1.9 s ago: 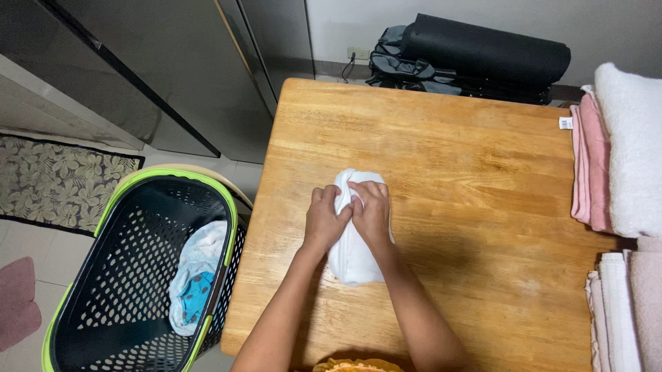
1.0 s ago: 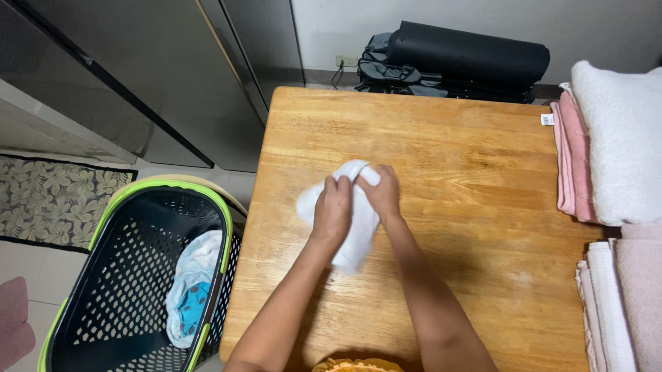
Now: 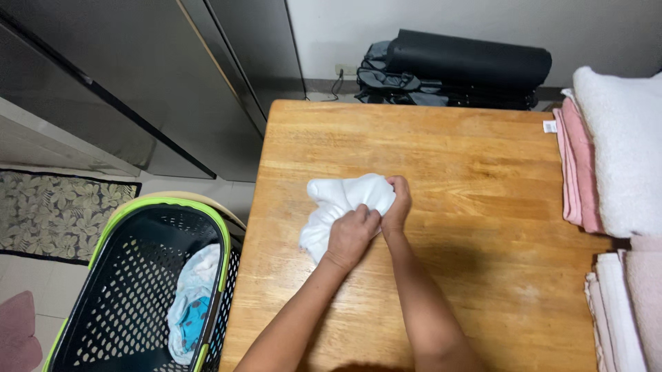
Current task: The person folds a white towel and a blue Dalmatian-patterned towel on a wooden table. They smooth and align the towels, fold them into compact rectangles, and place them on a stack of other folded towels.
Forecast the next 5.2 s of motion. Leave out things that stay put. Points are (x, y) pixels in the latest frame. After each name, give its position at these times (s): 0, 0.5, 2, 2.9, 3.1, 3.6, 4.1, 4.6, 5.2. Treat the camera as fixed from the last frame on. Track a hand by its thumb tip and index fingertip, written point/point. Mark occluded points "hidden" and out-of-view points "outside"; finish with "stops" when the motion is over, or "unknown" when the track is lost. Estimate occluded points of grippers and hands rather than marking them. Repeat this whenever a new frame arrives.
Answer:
white hooded towel: (343, 209) (344, 203) (347, 207) (351, 214) (353, 215) (354, 215) (355, 213) (359, 209) (365, 211)
left hand: (375, 222)/(373, 218) (336, 208)/(332, 200) (296, 211)/(296, 204) (296, 233)/(300, 229) (300, 231)/(307, 228) (331, 223)/(341, 219) (346, 229)/(351, 221) (410, 212)/(411, 208) (394, 212)/(384, 209)
right hand: (394, 182)/(388, 185) (369, 213)/(375, 207) (313, 219)/(318, 194) (319, 208)/(325, 197) (322, 206)/(328, 195) (334, 213)/(346, 197) (361, 230)/(368, 213) (369, 224)/(382, 204) (381, 228)/(387, 215)

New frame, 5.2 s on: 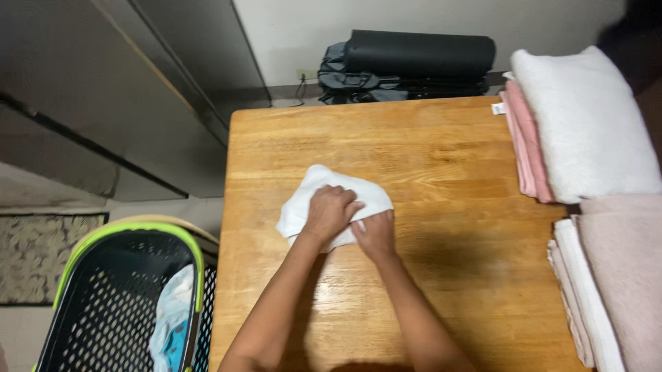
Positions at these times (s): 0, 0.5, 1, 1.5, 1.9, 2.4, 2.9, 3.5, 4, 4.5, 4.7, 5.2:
white hooded towel: (334, 207) (318, 210) (320, 212) (324, 232) (317, 234) (321, 233) (324, 236) (324, 240) (321, 245) (325, 240) (330, 239) (368, 256)
left hand: (361, 204)/(352, 203) (332, 245)/(331, 220) (293, 221)/(272, 214) (278, 246)/(274, 234) (296, 230)/(292, 222) (297, 227)/(294, 227) (295, 210)/(281, 213) (269, 213)/(266, 217) (329, 270)/(330, 219) (331, 263)/(320, 220) (330, 215)/(316, 192) (358, 240)/(337, 223)
right hand: (353, 221)/(358, 208) (332, 205)/(331, 186) (366, 199)/(372, 198) (390, 225)/(389, 218) (347, 229)/(348, 216) (357, 216)/(363, 217) (358, 212)/(378, 211) (382, 206)/(382, 204) (344, 255)/(342, 206) (362, 258)/(364, 217) (349, 276)/(356, 258) (368, 239)/(390, 219)

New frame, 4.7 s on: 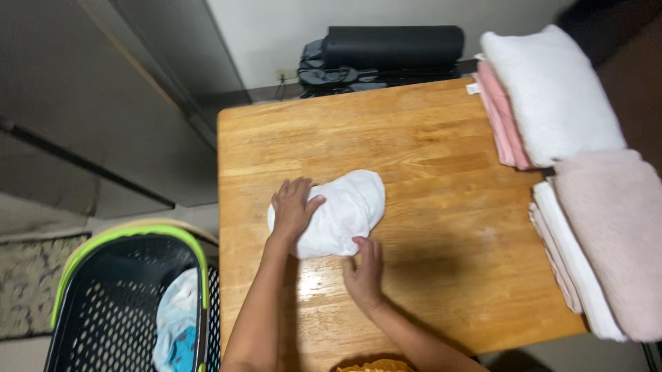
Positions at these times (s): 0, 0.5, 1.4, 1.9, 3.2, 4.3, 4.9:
white hooded towel: (331, 215) (354, 225) (498, 231) (506, 224) (519, 228) stops
blue Dalmatian-patterned towel: (176, 324) (176, 324) (176, 324) (176, 324) (176, 324) (153, 351) outside
left hand: (326, 200)/(309, 181) (355, 222)/(332, 210) (522, 240)/(492, 225) (516, 242)/(481, 224) (169, 314)/(164, 309) (168, 352)/(164, 346) (131, 325)/(134, 325)
right hand: (350, 257)/(355, 239) (364, 218)/(382, 199) (528, 209)/(546, 200) (519, 208)/(534, 191) (174, 325)/(159, 314) (135, 334)/(123, 318) (140, 343)/(132, 316)

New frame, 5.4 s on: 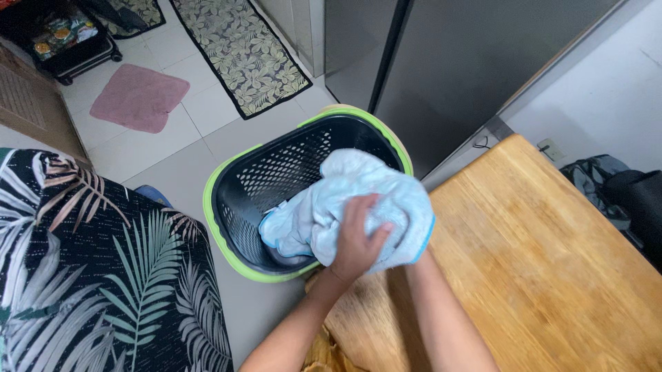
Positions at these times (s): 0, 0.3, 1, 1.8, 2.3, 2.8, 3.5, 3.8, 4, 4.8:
blue Dalmatian-patterned towel: (357, 212) (445, 195) outside (595, 336) (583, 336) outside outside outside outside outside
left hand: (393, 226)/(380, 195) (429, 254)/(388, 215) (540, 282)/(551, 272) (508, 321)/(510, 301) (513, 318)/(504, 301) (498, 264)/(488, 245) outside/(583, 362) outside/(596, 364) (589, 339)/(591, 307) (621, 351)/(623, 336)
right hand: (369, 203)/(383, 184) (409, 198)/(419, 180) outside (526, 337)/(573, 330) (535, 349)/(537, 352) outside outside outside outside outside

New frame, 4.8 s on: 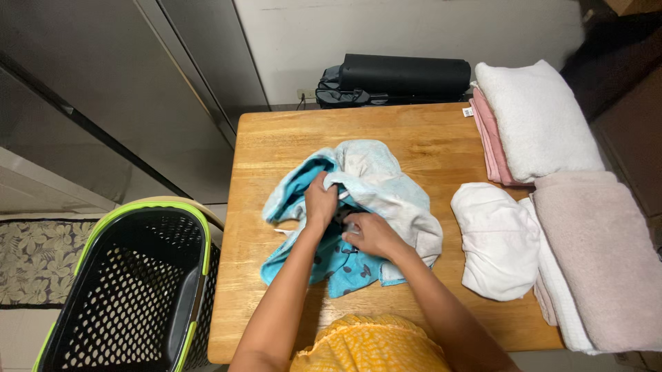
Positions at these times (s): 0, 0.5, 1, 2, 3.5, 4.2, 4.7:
blue Dalmatian-patterned towel: (352, 215) (374, 199) (348, 227) (347, 193) (332, 203) (361, 188) (331, 188)
left hand: (334, 183)/(331, 174) (327, 203)/(341, 201) (278, 218)/(292, 218) (316, 250)/(319, 247) (204, 208)/(197, 202) (307, 155)/(314, 154) (244, 215)/(231, 215)
right hand: (350, 236)/(355, 224) (363, 164)/(370, 144) (362, 222)/(373, 192) (396, 185)/(392, 175) (415, 173)/(408, 169) (384, 146)/(383, 136) (394, 188)/(400, 185)

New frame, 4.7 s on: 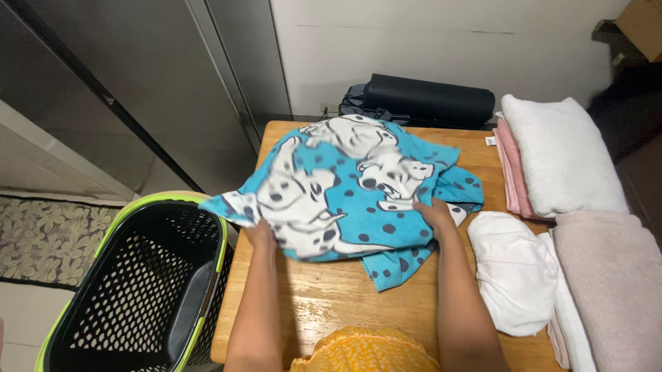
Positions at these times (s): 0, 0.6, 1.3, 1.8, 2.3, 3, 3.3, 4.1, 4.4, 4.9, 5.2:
blue Dalmatian-patterned towel: (352, 196) (339, 204) (337, 207) (342, 215) (338, 214) (332, 209) (329, 207) (325, 202) (328, 204) stops
left hand: (265, 214)/(252, 213) (343, 199)/(332, 184) (359, 250)/(352, 231) (347, 261)/(359, 262) (354, 231)/(362, 245) (355, 269)/(362, 248) (360, 256)/(356, 233) (329, 230)/(332, 207) (272, 213)/(281, 197) (300, 220)/(307, 218) (301, 190)/(318, 179)
right hand: (414, 204)/(421, 201) (358, 216)/(355, 206) (403, 187)/(405, 185) (409, 169)/(412, 163) (381, 201)/(383, 194) (377, 185)/(389, 175) (356, 222)/(364, 211) (346, 184)/(356, 163) (382, 204)/(390, 202) (384, 196)/(395, 191) (380, 197)/(384, 194)

